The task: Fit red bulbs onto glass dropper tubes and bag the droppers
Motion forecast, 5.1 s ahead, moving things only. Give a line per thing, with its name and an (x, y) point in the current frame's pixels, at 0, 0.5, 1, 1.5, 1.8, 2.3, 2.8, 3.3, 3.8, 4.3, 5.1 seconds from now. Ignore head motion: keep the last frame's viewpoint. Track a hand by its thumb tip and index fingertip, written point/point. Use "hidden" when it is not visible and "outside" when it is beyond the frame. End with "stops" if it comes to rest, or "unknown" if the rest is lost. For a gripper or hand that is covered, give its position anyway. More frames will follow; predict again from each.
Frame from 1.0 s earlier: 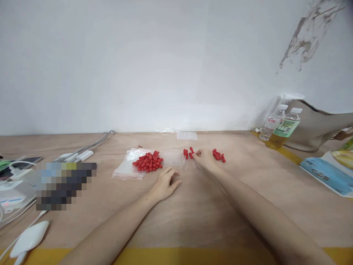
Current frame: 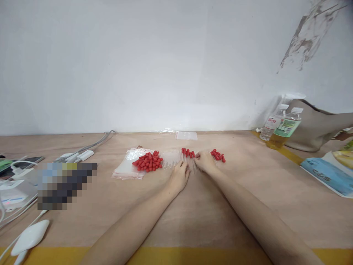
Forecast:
red rubber bulb: hidden hidden hidden (154, 141) (171, 168) (175, 176) (176, 179) (178, 184) (178, 186) (185, 170) (192, 151)
clear glass dropper tube: hidden hidden hidden (190, 179) (191, 183) (189, 176) (187, 180) (188, 184) (189, 186) (198, 165) (197, 161)
left hand: (189, 170)/(190, 170) (186, 168)/(186, 167) (157, 152)/(154, 152) (157, 144)/(157, 145) (170, 168)/(172, 165) (178, 178)/(177, 173) (180, 182)/(181, 180) (181, 186)/(183, 186) (182, 189)/(183, 189) (178, 181)/(179, 174) (179, 182)/(180, 179)
right hand: (197, 159)/(196, 160) (195, 164)/(195, 164) (195, 160)/(199, 166) (200, 182)/(201, 185) (191, 184)/(195, 182) (193, 177)/(191, 178) (190, 181)/(188, 183) (192, 183)/(188, 184) (188, 184)/(191, 192) (200, 166)/(198, 165) (201, 162)/(200, 163)

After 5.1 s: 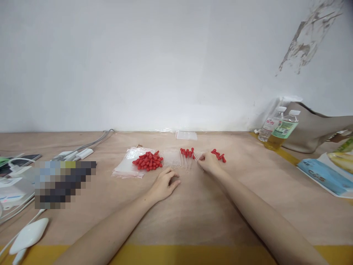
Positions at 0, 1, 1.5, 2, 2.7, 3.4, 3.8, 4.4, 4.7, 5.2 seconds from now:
red rubber bulb: hidden hidden hidden (179, 170) (180, 176) (182, 180) (181, 174) (195, 154) stops
clear glass dropper tube: hidden (201, 158) (200, 162) (192, 170) (191, 177) (192, 180) (191, 174) (200, 163) stops
red rubber bulb: (224, 160) (224, 160) (224, 160) (224, 160) (224, 160) (224, 160) (224, 160) (224, 160) (223, 152) (228, 153)
left hand: (180, 181)/(180, 178) (161, 150)/(158, 150) (163, 148)/(160, 149) (180, 173)/(183, 172) (184, 177)/(185, 179) (185, 182)/(185, 183) (184, 176)/(185, 171) (184, 179)/(184, 177) stops
right hand: (201, 161)/(200, 163) (202, 160)/(205, 163) (203, 165)/(201, 164) (196, 173)/(195, 174) (195, 178)/(195, 181) (192, 179)/(191, 183) (193, 175)/(190, 179) (197, 159)/(197, 159) (221, 154)/(219, 153) (228, 155)/(229, 155)

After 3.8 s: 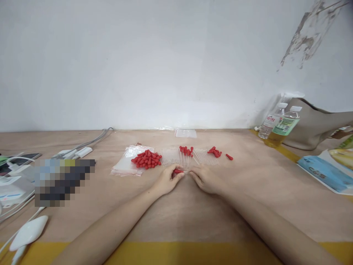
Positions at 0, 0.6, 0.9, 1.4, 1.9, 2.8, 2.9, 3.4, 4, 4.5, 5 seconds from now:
red rubber bulb: (179, 172) (193, 152) stops
clear glass dropper tube: (188, 172) (198, 161) stops
red rubber bulb: (229, 157) (229, 157) (222, 150) (227, 151) (190, 168) (192, 168) (192, 168) (190, 168) (189, 172) (189, 176) (187, 178)
clear glass dropper tube: hidden hidden hidden hidden hidden hidden hidden (179, 170) (180, 172) (180, 177) (180, 178)
left hand: (182, 174)/(183, 169) (182, 177)/(183, 175) (182, 177)/(183, 177) (182, 178)/(183, 177) (162, 156)/(161, 156) (165, 151)/(161, 151) unknown
right hand: (192, 173)/(188, 177) (196, 157)/(195, 157) (220, 151)/(218, 151) (227, 153)/(229, 153) (192, 170)/(189, 168) (192, 170)/(190, 169) (192, 170)/(190, 169) (190, 170)/(185, 168) (188, 174)/(184, 172) (187, 179)/(185, 180) (186, 180)/(184, 181)

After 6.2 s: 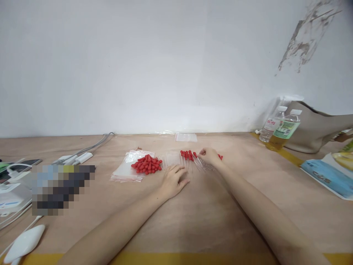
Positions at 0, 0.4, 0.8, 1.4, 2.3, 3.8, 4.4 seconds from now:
red rubber bulb: (201, 153) (199, 157) (195, 155) stops
red rubber bulb: hidden hidden hidden hidden (156, 159) (177, 178) (179, 182)
left hand: (189, 180)/(189, 172) (190, 170)/(191, 165) (196, 177)/(194, 166) (195, 173)/(194, 166) (162, 160)/(159, 159) (181, 180)/(181, 177) (182, 184)/(184, 184)
right hand: (199, 155)/(200, 156) (199, 162)/(198, 163) (198, 161)/(198, 162) (198, 159)/(202, 162) (193, 185)/(197, 183) (192, 179)/(188, 179) (192, 182)/(189, 184)

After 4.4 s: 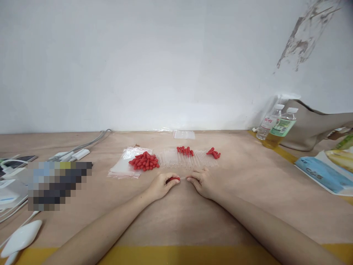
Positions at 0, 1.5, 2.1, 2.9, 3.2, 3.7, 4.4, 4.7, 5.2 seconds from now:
red rubber bulb: (176, 178) (191, 150) stops
clear glass dropper tube: (186, 178) (195, 159) hidden hidden hidden hidden hidden hidden hidden
red rubber bulb: hidden hidden hidden (155, 155) (173, 164) (175, 171) (177, 175) stops
clear glass dropper tube: hidden hidden hidden (195, 162) (188, 165) (186, 169) (186, 175) stops
left hand: (179, 180)/(181, 181) (174, 178)/(175, 168) (160, 160)/(159, 158) (159, 153)/(160, 154) (172, 167)/(173, 167) (179, 173)/(178, 168) (180, 176)/(182, 176) (182, 179)/(183, 179) (181, 177)/(184, 174)
right hand: (189, 178)/(186, 180) (194, 154)/(194, 159) (193, 158)/(195, 159) (199, 164)/(196, 164) (196, 169)/(191, 167) (191, 171)/(188, 173) (191, 176)/(189, 177) (191, 176)/(189, 177) (189, 177)/(183, 174)

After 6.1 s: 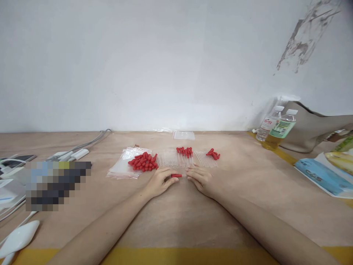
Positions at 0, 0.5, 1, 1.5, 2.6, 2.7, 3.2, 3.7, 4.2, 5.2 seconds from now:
red rubber bulb: (176, 176) (176, 177) (177, 176) (194, 152) stops
clear glass dropper tube: (187, 176) (186, 177) (187, 176) (198, 160) hidden hidden hidden (200, 162) stops
red rubber bulb: hidden hidden hidden hidden hidden hidden (154, 149) (170, 168) (173, 171) (174, 177)
clear glass dropper tube: hidden hidden hidden hidden (192, 153) (192, 161) (190, 165) (187, 168) (183, 171) (184, 178)
left hand: (178, 179)/(180, 176) (178, 179)/(181, 180) (178, 180)/(179, 170) (174, 179)/(177, 174) (157, 155)/(154, 154) (158, 154)/(154, 153) (158, 149)/(155, 151) (173, 170)/(174, 169) (176, 173)/(178, 172) (178, 179)/(178, 180)
right hand: (190, 178)/(185, 175) (189, 180)/(182, 179) (187, 176)/(186, 177) (198, 156)/(197, 155) (195, 156)/(195, 158) (194, 162)/(190, 161) (197, 168)/(192, 167) (193, 170)/(188, 169) (188, 174)/(183, 171) (187, 178)/(184, 180)

